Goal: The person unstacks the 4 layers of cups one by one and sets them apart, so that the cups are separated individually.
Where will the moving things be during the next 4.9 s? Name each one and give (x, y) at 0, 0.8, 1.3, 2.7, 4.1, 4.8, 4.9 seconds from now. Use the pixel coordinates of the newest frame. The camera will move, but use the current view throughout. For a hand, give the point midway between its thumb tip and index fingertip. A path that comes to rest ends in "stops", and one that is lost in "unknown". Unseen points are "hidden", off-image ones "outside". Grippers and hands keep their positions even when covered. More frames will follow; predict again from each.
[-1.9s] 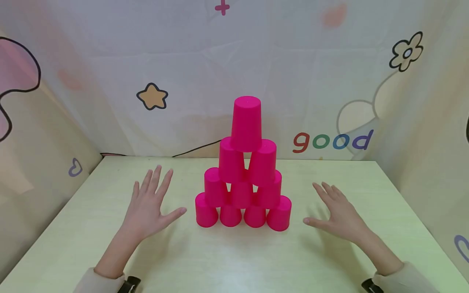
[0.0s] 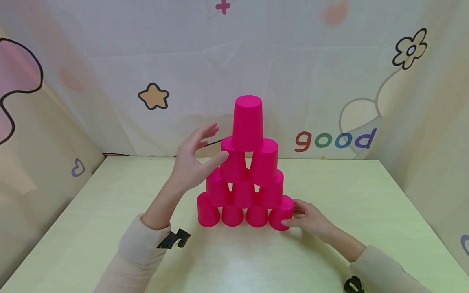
pink plastic cup: (248, 123) (248, 123) (248, 123) (200, 120) (169, 146) (157, 163) (156, 165)
left hand: (225, 139) (245, 127) (248, 129) (205, 125) (176, 147) (166, 162) (164, 164)

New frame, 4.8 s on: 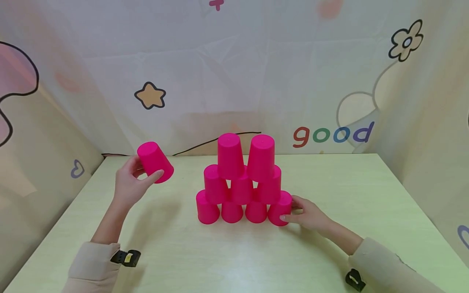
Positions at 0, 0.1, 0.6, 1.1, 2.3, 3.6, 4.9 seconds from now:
pink plastic cup: (155, 162) (154, 164) (153, 174) (154, 183) (157, 192) stops
left hand: (164, 161) (162, 163) (161, 172) (161, 180) (163, 188) (169, 166) (200, 160)

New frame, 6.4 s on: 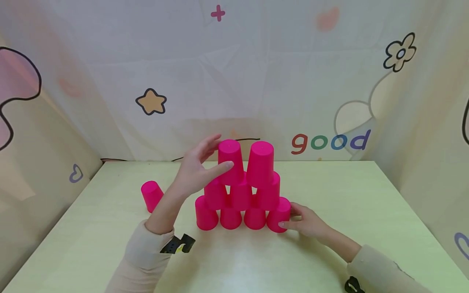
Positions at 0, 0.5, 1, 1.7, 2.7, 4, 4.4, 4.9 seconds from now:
pink plastic cup: (231, 162) (231, 162) (231, 161) (215, 157) (189, 167) (166, 174) (153, 176) (134, 180)
left hand: (229, 149) (234, 149) (234, 149) (217, 146) (191, 154) (168, 161) (155, 163) (140, 167)

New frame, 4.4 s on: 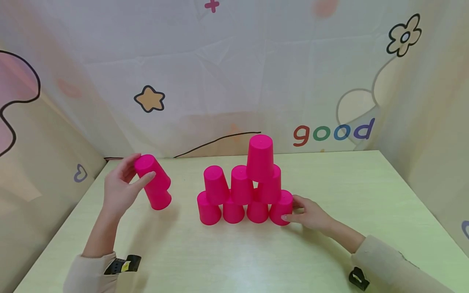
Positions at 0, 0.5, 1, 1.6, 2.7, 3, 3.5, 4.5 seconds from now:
pink plastic cup: (152, 174) (135, 178) (123, 182) (124, 189) (134, 198) stops
left hand: (155, 161) (141, 166) (126, 169) (129, 177) (135, 181) (133, 173) (155, 162) (209, 155)

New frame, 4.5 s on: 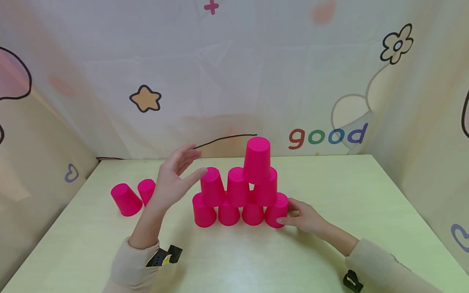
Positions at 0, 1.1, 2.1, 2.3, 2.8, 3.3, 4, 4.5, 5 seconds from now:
pink plastic cup: (257, 160) (257, 160) (257, 160) (258, 161) (246, 162) (227, 164) (185, 166) (161, 174) (137, 182)
left hand: (205, 157) (237, 155) (259, 155) (259, 156) (246, 157) (228, 161) (188, 162) (164, 169) (143, 176)

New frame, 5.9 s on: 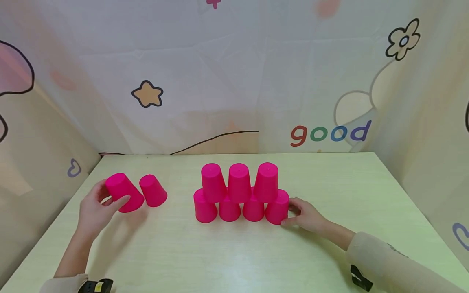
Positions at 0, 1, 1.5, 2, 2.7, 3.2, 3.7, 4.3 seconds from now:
pink plastic cup: (125, 193) (137, 203) stops
left hand: (130, 185) (143, 195) (137, 187) (149, 175) (183, 169) (208, 169) (218, 170) (218, 171)

